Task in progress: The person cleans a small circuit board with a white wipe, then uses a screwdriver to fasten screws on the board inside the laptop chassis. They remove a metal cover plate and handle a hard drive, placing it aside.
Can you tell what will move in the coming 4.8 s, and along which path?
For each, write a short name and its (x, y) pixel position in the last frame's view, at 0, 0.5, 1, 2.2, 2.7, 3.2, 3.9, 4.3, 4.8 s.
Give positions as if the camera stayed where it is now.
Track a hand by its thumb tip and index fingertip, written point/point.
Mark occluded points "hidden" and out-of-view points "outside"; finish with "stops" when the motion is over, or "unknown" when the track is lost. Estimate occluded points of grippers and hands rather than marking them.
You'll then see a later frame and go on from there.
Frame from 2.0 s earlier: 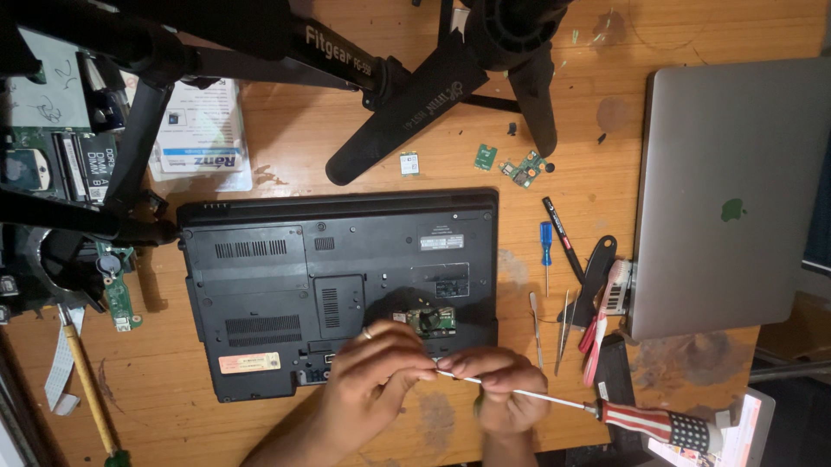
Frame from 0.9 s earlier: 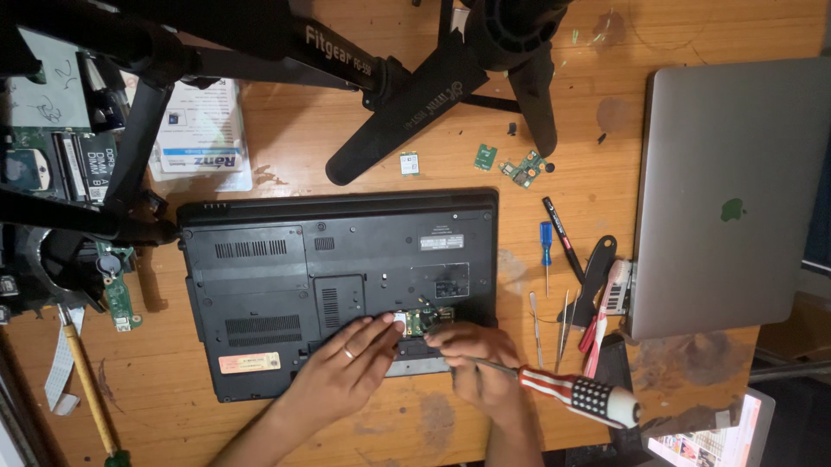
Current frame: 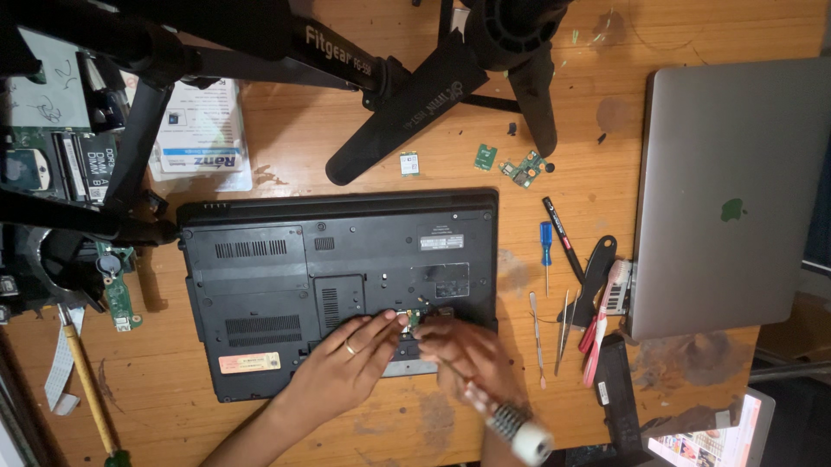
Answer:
screwdriver with American flag handle: (478, 396) (436, 415) (439, 409) (432, 415) (427, 413) (439, 418) (613, 451) (606, 455) (580, 436)
left hand: (385, 355)/(390, 334) (431, 385)/(422, 368) (430, 377)/(435, 363) (434, 380)/(416, 387) (426, 373)/(414, 379) (433, 398)/(410, 380) (443, 400)/(429, 380) (446, 428)/(468, 394) (411, 370)/(419, 373)
right hand: (422, 343)/(424, 344) (407, 362)/(432, 356) (413, 362)/(427, 356) (409, 358)/(428, 351) (406, 356)/(423, 353) (411, 370)/(421, 353) (561, 407)/(561, 394) (561, 433)/(552, 418) (466, 395)/(462, 383)

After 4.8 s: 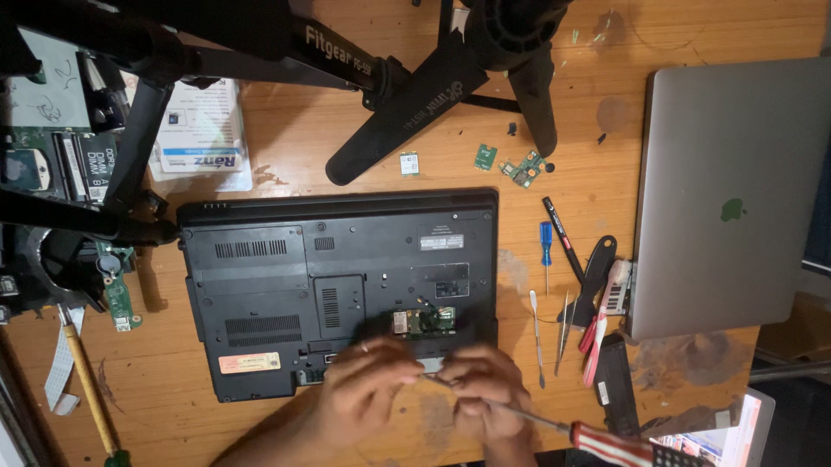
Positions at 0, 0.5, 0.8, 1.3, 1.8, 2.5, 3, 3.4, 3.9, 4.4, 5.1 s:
screwdriver with American flag handle: (579, 436) (577, 421) (572, 416) (562, 435) (561, 452) (530, 404) (482, 396) (466, 391) (430, 400) (438, 396) (444, 394)
left hand: (410, 370)/(418, 373) (399, 349)/(403, 339) (403, 351)/(412, 348) (402, 353)/(412, 349) (404, 360)/(413, 354) (363, 306)/(378, 295) (372, 309)/(378, 296) (392, 332)/(391, 316) (437, 371)/(433, 354) (428, 365)/(439, 356) (433, 364)/(439, 361)
right hand: (465, 395)/(461, 383) (469, 393)/(462, 373) (462, 388)/(455, 373) (453, 397)/(451, 374) (453, 405)/(454, 381) (445, 351)/(441, 350) (425, 327)/(424, 330) (419, 333)/(421, 329) (408, 337)/(425, 339) stops

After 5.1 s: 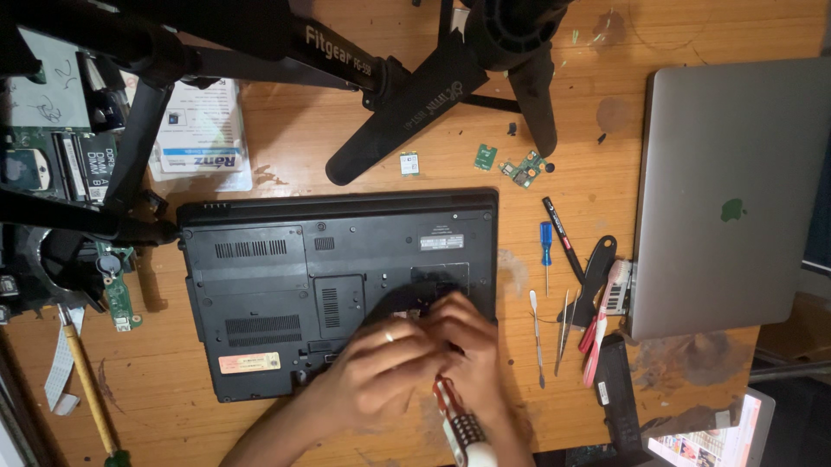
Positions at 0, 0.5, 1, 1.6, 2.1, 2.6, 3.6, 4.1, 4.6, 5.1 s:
screwdriver with American flag handle: (445, 394) (444, 398) (426, 420) (214, 408) (210, 366) (485, 434) (567, 374) (550, 365) stops
metal tweezers: (564, 335) (564, 335) (564, 335) (564, 335) (564, 335) (564, 335) (564, 335) (575, 327) (581, 359) (538, 368)
pink toothbrush: (601, 324) (601, 324) (601, 324) (601, 324) (601, 324) (601, 324) (601, 324) (592, 300) stops
left hand: (434, 364)/(440, 361) (428, 359)/(433, 363) (430, 384)/(421, 383) (259, 377)/(250, 360) (237, 380)/(230, 361) (427, 419)/(431, 409) (398, 328)/(410, 318) stops
right hand: (410, 339)/(423, 342) (413, 343)/(435, 341) (433, 359)/(446, 339) (530, 314)/(541, 313) (522, 324)/(532, 319) (496, 439)/(505, 433) (551, 402)/(561, 387) (566, 328)/(581, 327) (587, 375)/(613, 377) (516, 385)/(510, 363)

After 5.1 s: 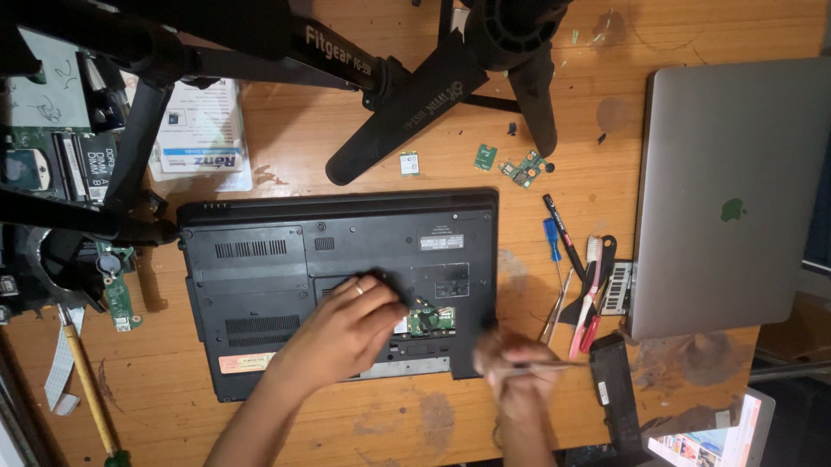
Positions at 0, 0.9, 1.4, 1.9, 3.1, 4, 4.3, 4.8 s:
metal tweezers: (535, 365) (488, 355) (470, 359) (439, 353) (429, 362) (478, 355) (486, 357) (499, 354)
left hand: (397, 326)/(403, 314) (398, 325)/(406, 309) (399, 329)/(409, 314) (403, 323)/(407, 317) (404, 334)/(408, 327) (402, 329)/(409, 318) (405, 333)/(409, 325) (408, 337)/(405, 332)
right hand: (514, 382)/(508, 360) (449, 343)/(461, 334) (432, 343)/(447, 337) (427, 355)/(435, 355) (429, 372)/(458, 391) (453, 354)/(460, 339) (453, 350)/(462, 337) (461, 344)/(468, 333)

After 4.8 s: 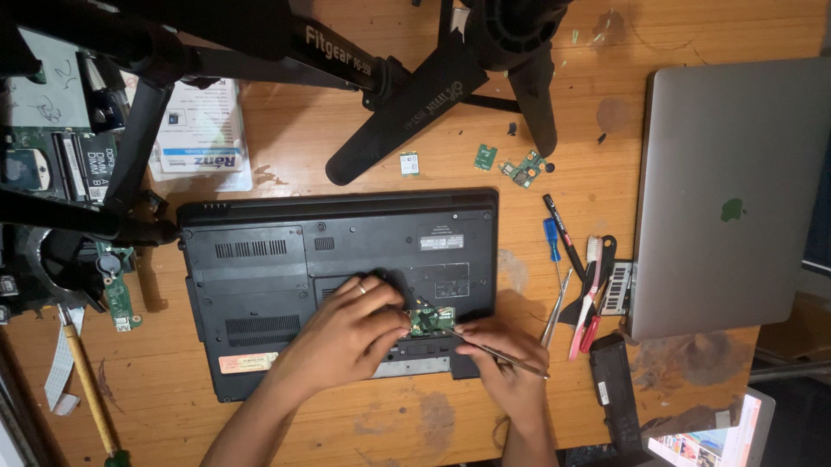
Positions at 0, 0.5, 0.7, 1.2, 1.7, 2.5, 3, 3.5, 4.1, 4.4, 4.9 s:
metal tweezers: (499, 354) (501, 359) (512, 359) (501, 362) (504, 365) (506, 354) (457, 366) (470, 372) (468, 368) stops
left hand: (408, 337)/(404, 332) (413, 339)/(414, 331) (414, 339)/(416, 330) (410, 330)/(416, 321) (419, 328)/(427, 318) (411, 328)/(417, 323) (409, 329)/(414, 323) (392, 347)/(405, 333) (387, 341)/(407, 329) (379, 343)/(404, 325) (400, 327)/(399, 315)
right hand: (461, 344)/(468, 332) (459, 347)/(471, 335) (467, 345)/(477, 336) (460, 349)/(471, 337) (463, 350)/(476, 339) (470, 364)/(475, 351) (439, 359)/(449, 347) (440, 361)/(453, 348) (434, 359)/(441, 347) (434, 356)/(442, 346) (436, 352)/(438, 341)

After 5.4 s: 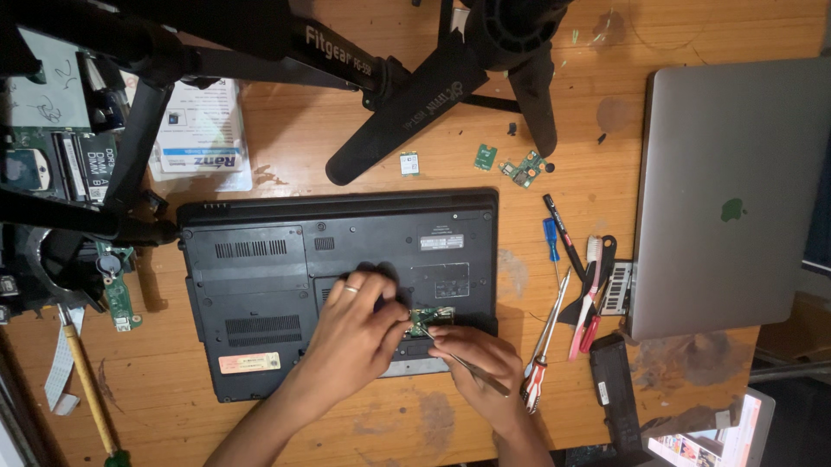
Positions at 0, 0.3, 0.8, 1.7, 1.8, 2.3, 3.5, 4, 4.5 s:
metal tweezers: (464, 362) (462, 362) (461, 363) (461, 363) (461, 363) (461, 363) (463, 360) (464, 360) (478, 353)
right hand: (436, 350)/(437, 339) (433, 350)/(436, 339) (430, 353)/(436, 340) (429, 353)/(433, 341) (430, 354)/(435, 342) (430, 352)/(435, 341) (430, 355)/(440, 339) (430, 354)/(439, 337) (456, 348)/(461, 334)

